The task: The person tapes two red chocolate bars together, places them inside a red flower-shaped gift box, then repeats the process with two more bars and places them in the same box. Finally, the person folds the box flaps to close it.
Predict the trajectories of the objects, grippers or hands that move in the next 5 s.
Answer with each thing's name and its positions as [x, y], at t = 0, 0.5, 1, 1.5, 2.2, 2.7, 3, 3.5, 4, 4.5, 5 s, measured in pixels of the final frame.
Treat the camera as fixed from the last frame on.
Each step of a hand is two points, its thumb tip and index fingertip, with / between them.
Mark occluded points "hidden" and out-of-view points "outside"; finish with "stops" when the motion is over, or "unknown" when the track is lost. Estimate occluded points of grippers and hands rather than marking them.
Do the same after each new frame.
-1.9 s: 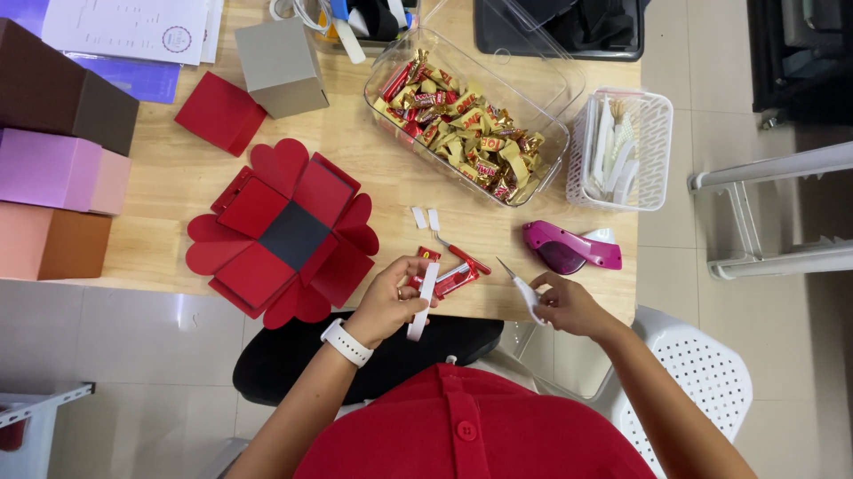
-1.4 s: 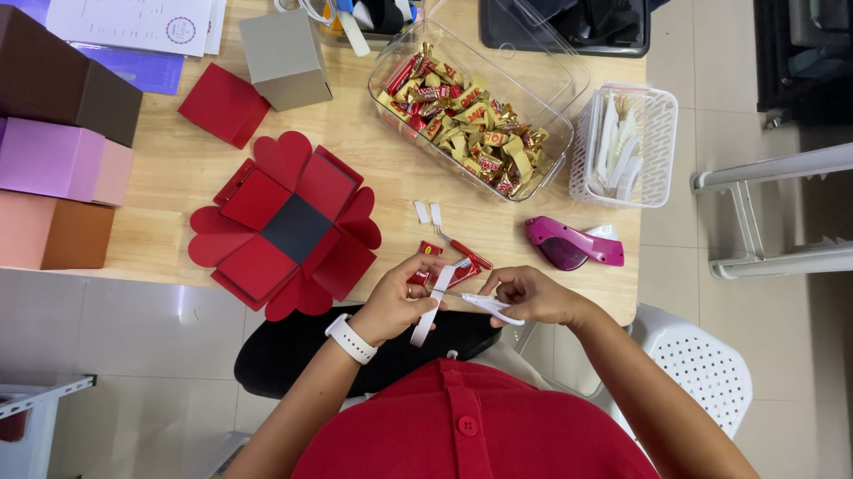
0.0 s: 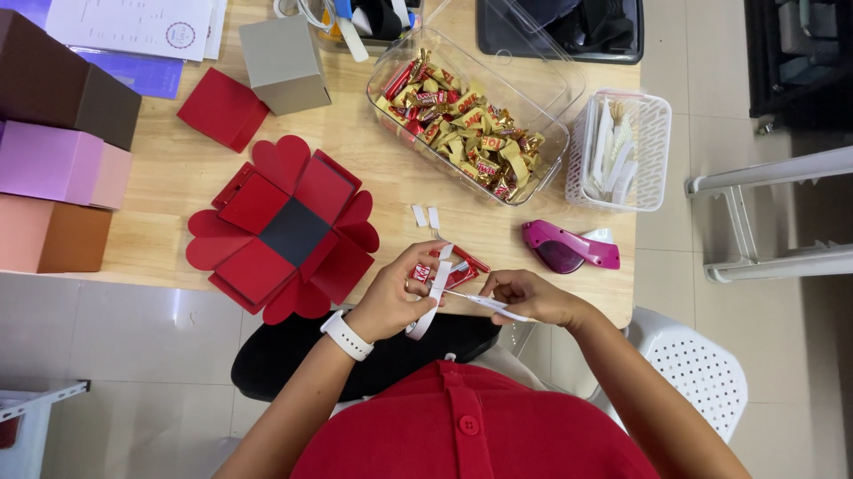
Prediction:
white tape roll: [429, 298] [432, 303] [399, 207] [395, 177] stops
small white scissors: [488, 305] [484, 303] [535, 283] [535, 269] [541, 276] stops
white double-sided tape strip: hidden [451, 256] [448, 209] [456, 199] [466, 263] [448, 251] [452, 258] [454, 257] [439, 240] [470, 237] [456, 248]
left hand: [434, 302]/[443, 241] [437, 306]/[451, 247] [418, 235]/[460, 214] [440, 232]/[437, 167] [441, 290]/[438, 250] [449, 291]/[453, 251] [450, 289]/[459, 256] [450, 289]/[459, 258] [438, 275]/[428, 236] [424, 291]/[415, 256] [423, 281]/[420, 258]
right hand: [490, 320]/[481, 301] [488, 322]/[479, 300] [545, 305]/[549, 287] [532, 282]/[535, 280] [477, 260]/[480, 262] [463, 275]/[466, 274] [462, 275]/[466, 274] [461, 278]/[475, 272] [458, 254]/[447, 253] [482, 241]/[483, 244] [463, 282]/[459, 254]

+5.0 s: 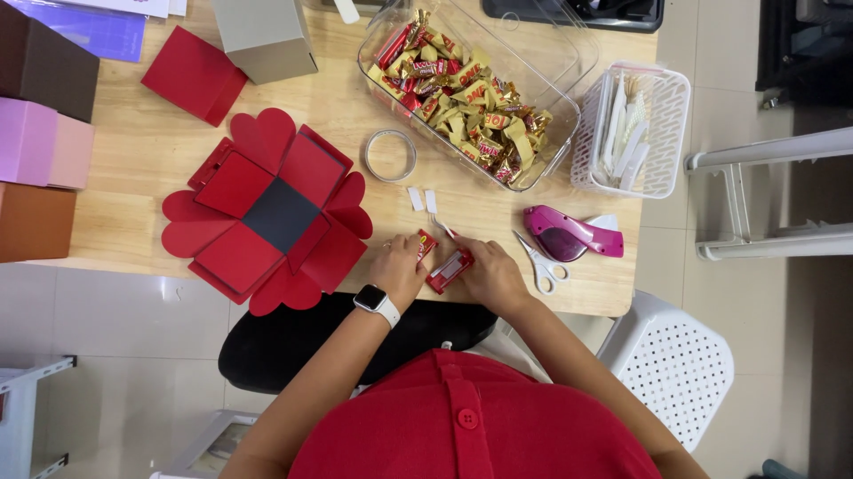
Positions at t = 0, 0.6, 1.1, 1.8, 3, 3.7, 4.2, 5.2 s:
red KitKat bar: [421, 246] [413, 254] [418, 254] [417, 250] [421, 247] [395, 255] [404, 253] [409, 256]
red-handled craft pick: [453, 236] [453, 236] hidden hidden [466, 241] [460, 263] [424, 270] [421, 275]
white double-sided tape strip: [453, 234] [434, 245] [418, 254] [416, 250] [424, 247] [393, 255] [402, 251] [409, 252]
left hand: [419, 266]/[416, 242] [414, 274]/[404, 251] [420, 270]/[410, 253] [417, 272]/[415, 265] [425, 253]/[419, 258] [387, 229]/[411, 235] [395, 234]/[413, 240] [400, 238]/[416, 243]
right hand: [461, 268]/[458, 240] [447, 243]/[449, 241] [431, 245]/[434, 244] [426, 252]/[437, 248] [480, 263]/[486, 247] [450, 263]/[444, 243] [422, 273]/[418, 264] [426, 276]/[419, 266]

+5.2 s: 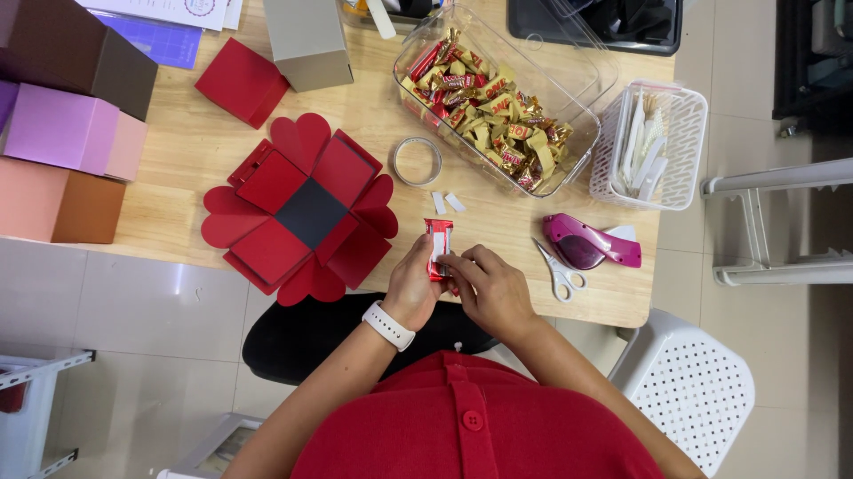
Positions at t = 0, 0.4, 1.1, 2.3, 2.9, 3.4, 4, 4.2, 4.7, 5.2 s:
red KitKat bar: [453, 286] [453, 286] [453, 286] [468, 262] stops
red-handled craft pick: [450, 266] [451, 266] [500, 222] [529, 275] [479, 276] [480, 277] [481, 277] [481, 276] [482, 272] [494, 259]
white double-sided tape strip: [439, 245] [439, 244] [505, 206] stops
white double-sided tape strip: [466, 272] [466, 272] [466, 272] [465, 259] [471, 257] [472, 258] stops
left hand: [428, 235]/[442, 241] [427, 236]/[441, 240] [427, 234]/[437, 248] [482, 269]/[476, 261] [453, 236]/[482, 260] [449, 235]/[486, 256] [449, 232]/[486, 253] [446, 233]/[485, 253] [447, 233]/[484, 253] [445, 234]/[477, 253]
right hand: [453, 269]/[447, 260] [453, 267]/[443, 258] [503, 228]/[499, 218] [518, 274]/[515, 262] [480, 278]/[476, 269] [480, 278]/[473, 270] [483, 277]/[475, 268] [483, 277]/[474, 270] [484, 274]/[474, 266] [497, 259]/[487, 251]

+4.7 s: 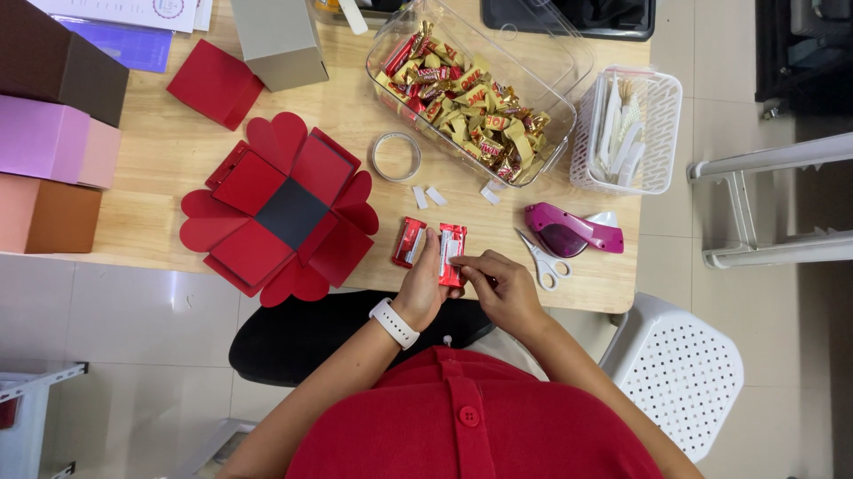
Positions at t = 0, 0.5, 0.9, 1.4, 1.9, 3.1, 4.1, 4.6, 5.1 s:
red KitKat bar: [409, 243] [409, 243] [409, 243] [409, 243] [409, 243] [417, 238] [399, 265] [346, 268] [328, 278]
red KitKat bar: [452, 254] [450, 255] [435, 254] [431, 260] [427, 256] [473, 241] [439, 246] [375, 241] [357, 244]
red-handled craft pick: [461, 265] [473, 250] [485, 228] [506, 239] stops
white double-sided tape strip: [452, 249] [456, 247] [479, 208] [480, 208] [480, 208] [480, 208] [480, 208] [480, 208] hidden
left hand: [426, 227]/[464, 245] [424, 228]/[458, 246] [426, 239]/[438, 240] [424, 238]/[431, 248] [416, 238]/[425, 245] [418, 258]/[404, 241] [400, 274]/[380, 255] [347, 279]/[311, 242] [329, 289]/[290, 250]
right hand: [464, 266]/[453, 258] [476, 251]/[466, 243] [485, 230]/[480, 223] [447, 265]/[447, 252] [430, 283]/[438, 257] [475, 263]/[478, 256] [443, 271]/[441, 254] [389, 267]/[387, 243] [377, 253]/[360, 231]

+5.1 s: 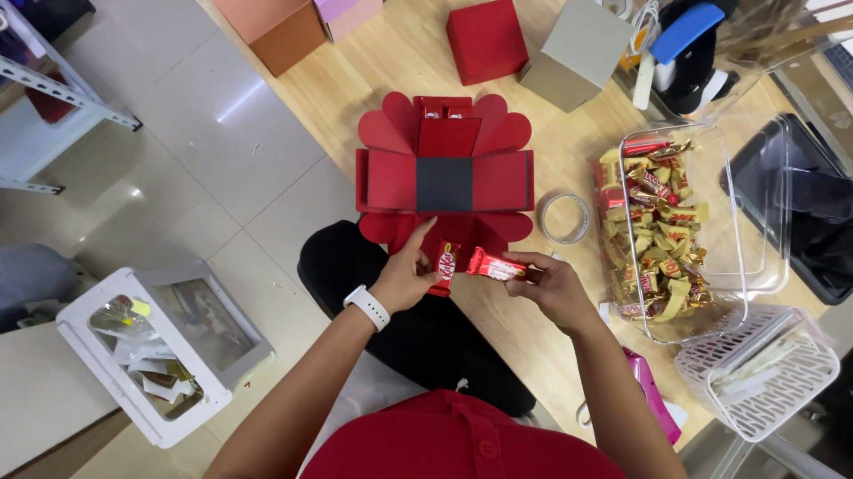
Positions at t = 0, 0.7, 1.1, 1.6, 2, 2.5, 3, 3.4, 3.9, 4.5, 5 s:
red KitKat bar: [445, 267] [439, 272] [431, 261] [431, 233] [426, 231] [425, 227] stops
red KitKat bar: [498, 267] [485, 271] [476, 268] [473, 250] [457, 237] [448, 231] stops
left hand: [437, 276]/[434, 219] [434, 282]/[420, 227] [430, 275]/[429, 219] [424, 244]/[431, 192] [420, 241]/[415, 198] [420, 238]/[412, 200] [419, 240]/[408, 216] [419, 240]/[412, 223] [419, 238]/[411, 223] [418, 239]/[410, 220] [423, 245]/[427, 216]
right hand: [507, 288]/[506, 257] [494, 258]/[492, 242] [474, 247]/[460, 239] [475, 230]/[458, 220] [462, 223]/[463, 206] [460, 215]/[462, 203] [458, 215]/[460, 204] stops

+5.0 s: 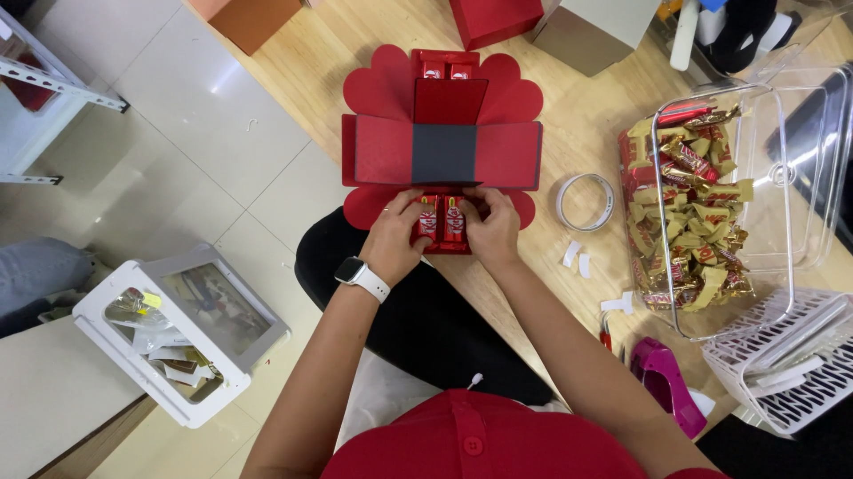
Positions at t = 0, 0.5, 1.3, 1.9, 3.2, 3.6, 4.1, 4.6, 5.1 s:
red KitKat bar: [426, 220] [427, 219] [428, 215] [428, 217] [432, 222] [426, 224] [421, 225] [465, 259] [479, 265]
red KitKat bar: [453, 220] [454, 220] [454, 220] [454, 221] [443, 223] [443, 223] [451, 230] [491, 250] [505, 252]
red flower-shaped gift box: [443, 153] [443, 153] [443, 153] [443, 153] [443, 153] [443, 153] [444, 157] [458, 185] [457, 193]
left hand: [429, 240]/[432, 208] [430, 245]/[436, 208] [437, 240]/[449, 211] [447, 243]/[452, 214] [425, 274]/[427, 230] [410, 278]/[432, 224] [413, 66]/[406, 41] [408, 101]/[406, 90] [424, 113]/[419, 102]
right hand: [461, 202]/[466, 193] [461, 202]/[465, 192] [461, 200]/[466, 191] [476, 201]/[477, 196] [479, 300]/[479, 287] [412, 257]/[447, 215] [479, 240]/[491, 244] [528, 293]/[544, 291] [510, 267]/[515, 259]

